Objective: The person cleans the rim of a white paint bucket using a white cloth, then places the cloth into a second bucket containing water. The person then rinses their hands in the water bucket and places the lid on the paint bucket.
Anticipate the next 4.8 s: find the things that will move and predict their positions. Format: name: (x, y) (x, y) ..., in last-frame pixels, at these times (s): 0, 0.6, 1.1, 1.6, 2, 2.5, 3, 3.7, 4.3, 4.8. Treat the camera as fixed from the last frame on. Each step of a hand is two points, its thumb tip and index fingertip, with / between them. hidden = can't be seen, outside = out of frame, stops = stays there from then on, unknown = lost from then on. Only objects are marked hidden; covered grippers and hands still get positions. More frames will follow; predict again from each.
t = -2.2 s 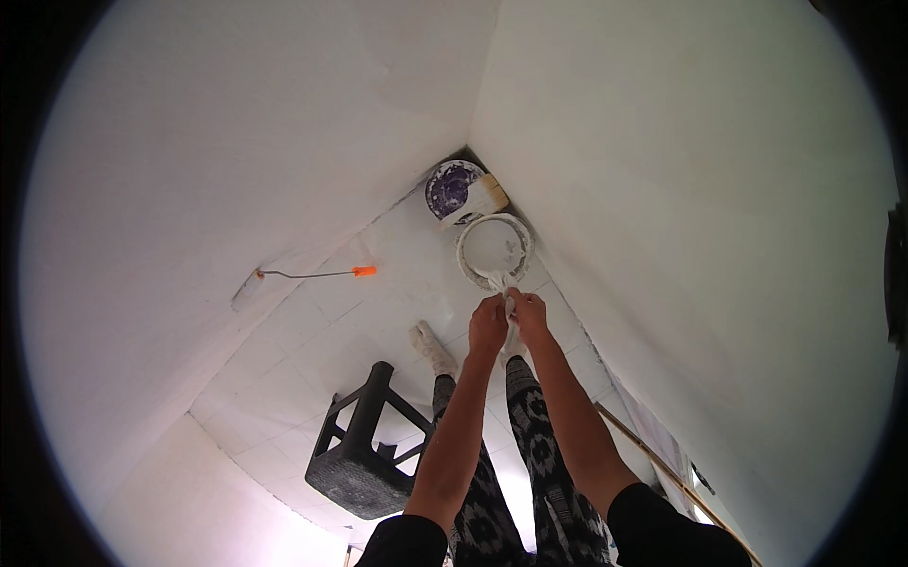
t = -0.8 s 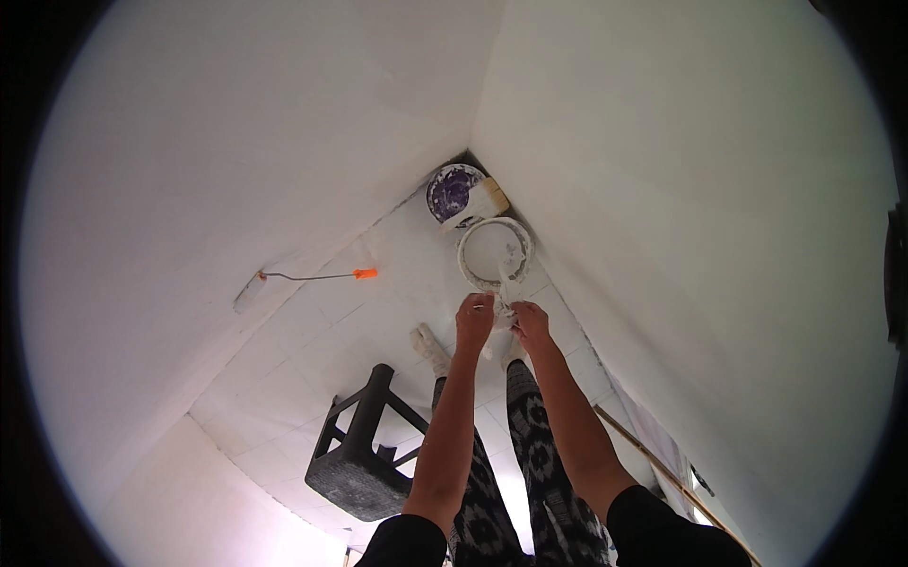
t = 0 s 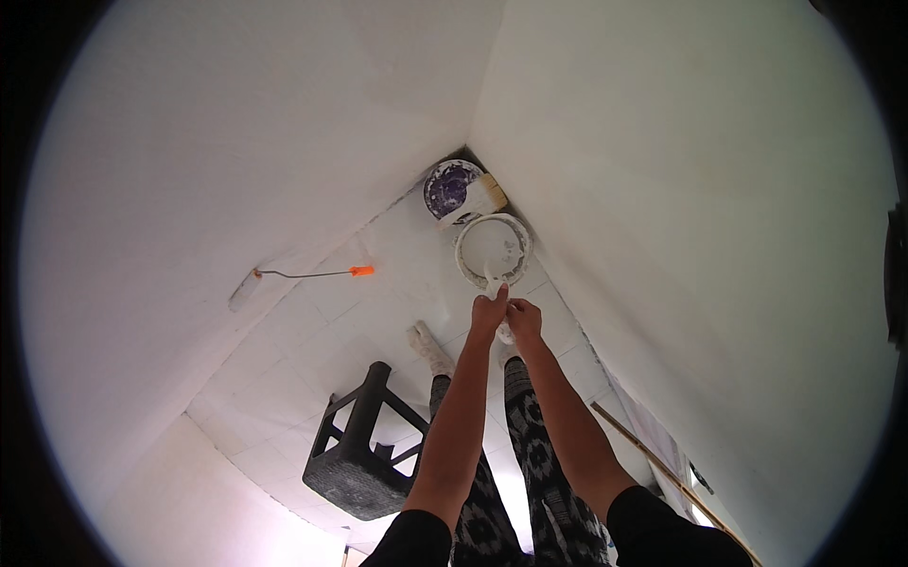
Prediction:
left hand: (504, 285)/(492, 303) (501, 284)/(484, 302) (499, 285)/(485, 299) (497, 285)/(487, 296) stops

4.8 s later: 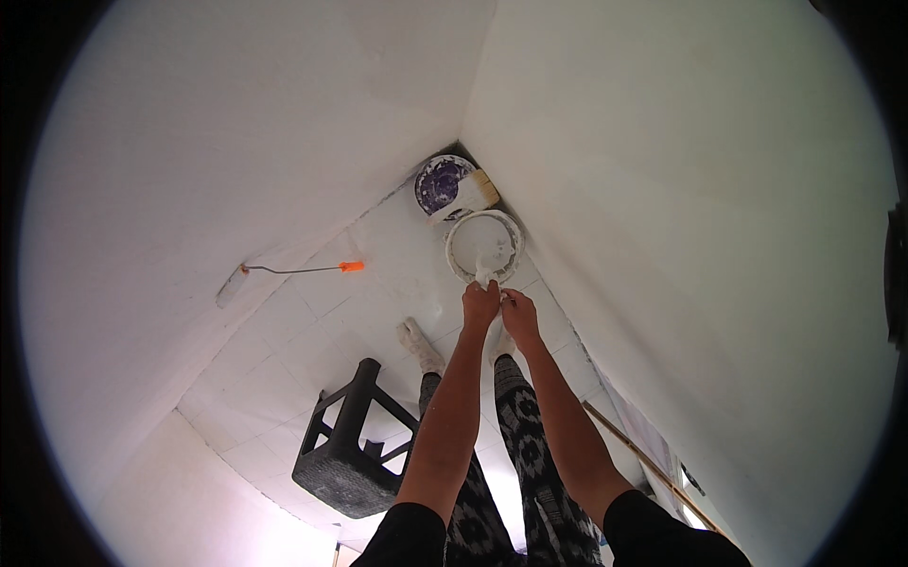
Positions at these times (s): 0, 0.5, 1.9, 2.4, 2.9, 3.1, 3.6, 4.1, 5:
left hand: (493, 280)/(484, 288) (491, 283)/(483, 289) (500, 288)/(480, 276) (488, 300)/(481, 274) (484, 300)/(474, 275) (481, 302)/(467, 280) (467, 307)/(464, 296) (462, 316)/(454, 304) (468, 322)/(476, 301)

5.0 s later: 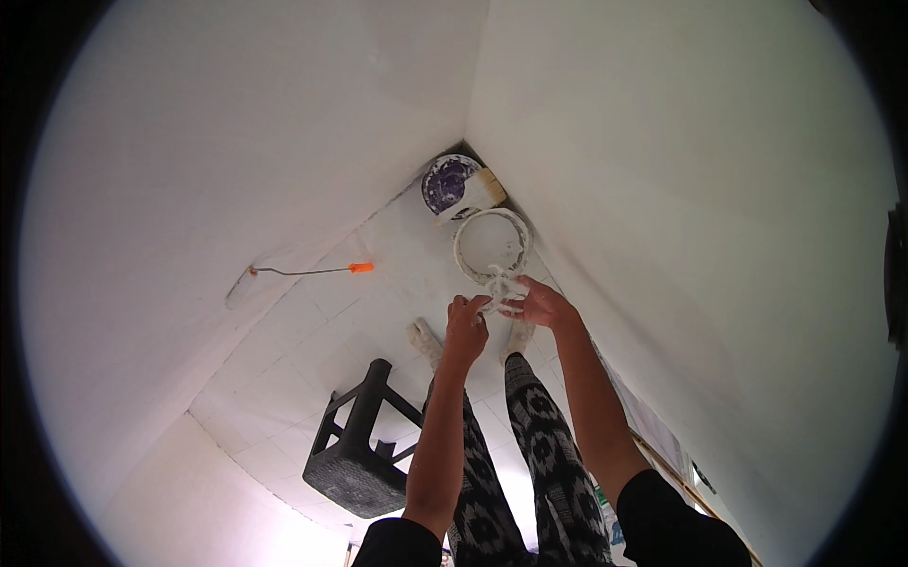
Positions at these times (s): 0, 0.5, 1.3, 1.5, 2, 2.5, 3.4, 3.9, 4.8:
left hand: (478, 319)/(486, 298) (464, 305)/(475, 288) (462, 304)/(462, 299) (463, 306)/(469, 302) (478, 308)/(487, 315) (486, 306)/(485, 316) (486, 305)/(480, 307) (485, 297)/(480, 292) (500, 318)/(499, 313)
right hand: (515, 279)/(508, 277) (506, 290)/(503, 289) (519, 275)/(512, 270) (521, 273)/(511, 268) (514, 276)/(504, 269) (523, 271)/(514, 268) (526, 274)/(519, 271) (521, 277)/(515, 273) (499, 293)/(508, 282)

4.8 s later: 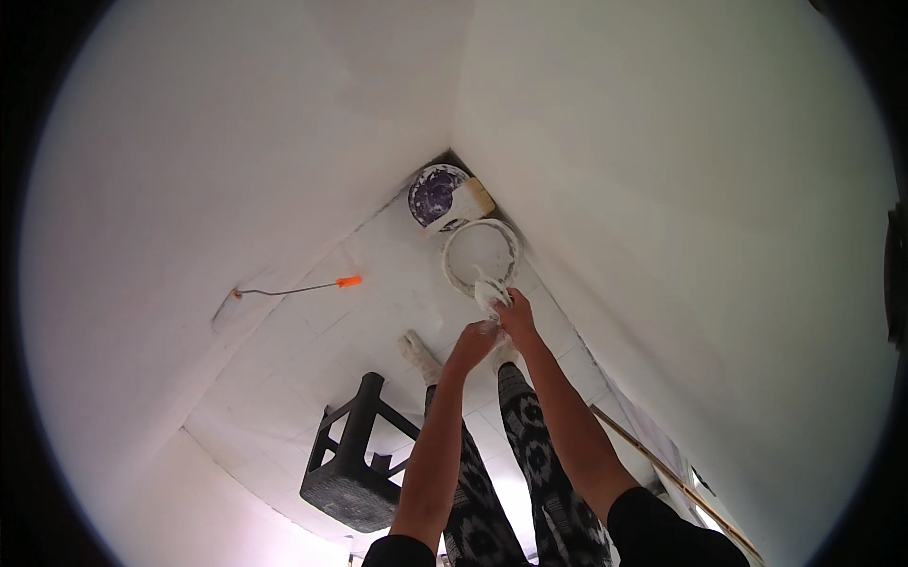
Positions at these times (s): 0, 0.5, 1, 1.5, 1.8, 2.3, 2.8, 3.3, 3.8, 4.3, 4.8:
white paint-stained plastic bag: (490, 298) (498, 294) (503, 291) (505, 289) (507, 290) (505, 294) (502, 297) (503, 295) (499, 295) (503, 294) (495, 293)
left hand: (500, 326)/(499, 321) (489, 289)/(495, 296) (501, 291)/(503, 297) (503, 288)/(504, 294) (505, 292)/(505, 295) (503, 295)/(501, 302) (496, 287)/(496, 293) (496, 287)/(494, 295) (493, 290)/(499, 299) (507, 297)/(499, 301) (496, 287)/(487, 297)
right hand: (499, 301)/(507, 290) (507, 300)/(512, 286) (515, 299)/(516, 286) (515, 300)/(516, 287) (517, 305)/(517, 291) (515, 306)/(514, 295) (506, 317)/(517, 291) (516, 317)/(514, 301) (515, 317)/(513, 301) (516, 317)/(514, 303) (506, 320)/(501, 306)

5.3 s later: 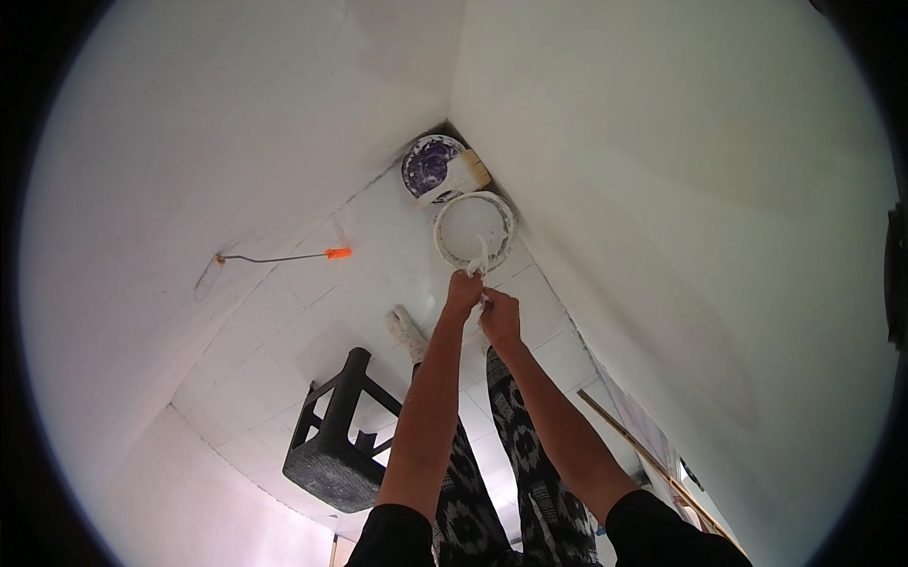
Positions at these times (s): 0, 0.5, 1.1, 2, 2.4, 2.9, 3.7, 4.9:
left hand: (480, 269)/(475, 278) (474, 272)/(468, 277) (477, 264)/(473, 267) (484, 269)/(475, 264) (484, 292)/(476, 269) (487, 288)/(477, 269) (469, 284)/(469, 285) (475, 278)/(471, 272)
right hand: (490, 303)/(482, 289) (487, 304)/(477, 290) (486, 299)/(489, 285) (498, 306)/(497, 293) (501, 304)/(500, 291) (497, 299)/(495, 288) (490, 297)/(488, 284) (506, 281)/(502, 281)

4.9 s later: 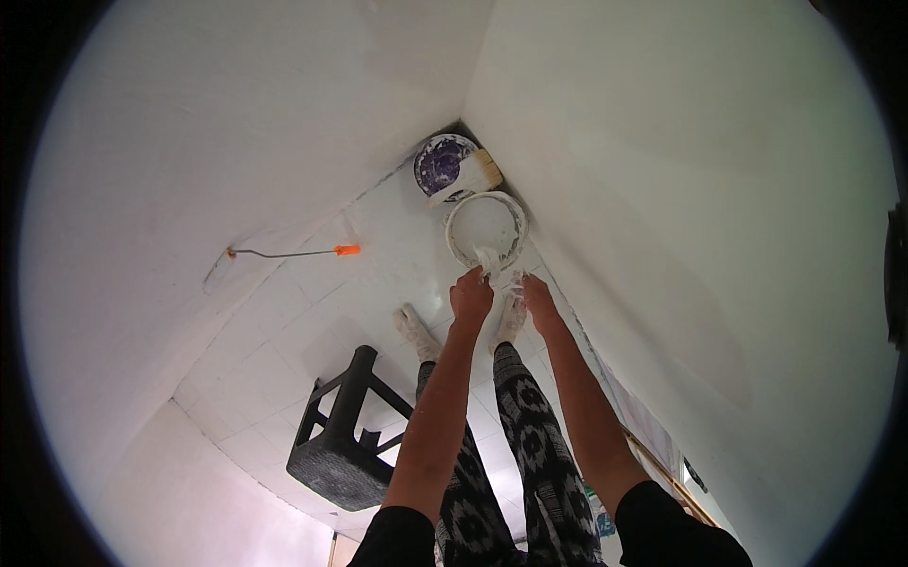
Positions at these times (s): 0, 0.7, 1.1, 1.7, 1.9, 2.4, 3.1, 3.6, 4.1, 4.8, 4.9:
right hand: (516, 281)/(512, 281) (494, 271)/(499, 273) (504, 271)/(510, 264) (502, 275)/(507, 271) (502, 275)/(506, 271) (501, 279)/(502, 272) (506, 278)/(508, 267) (502, 288)/(502, 283) (510, 288)/(511, 277) (507, 309)/(509, 297) (505, 308)/(507, 294)

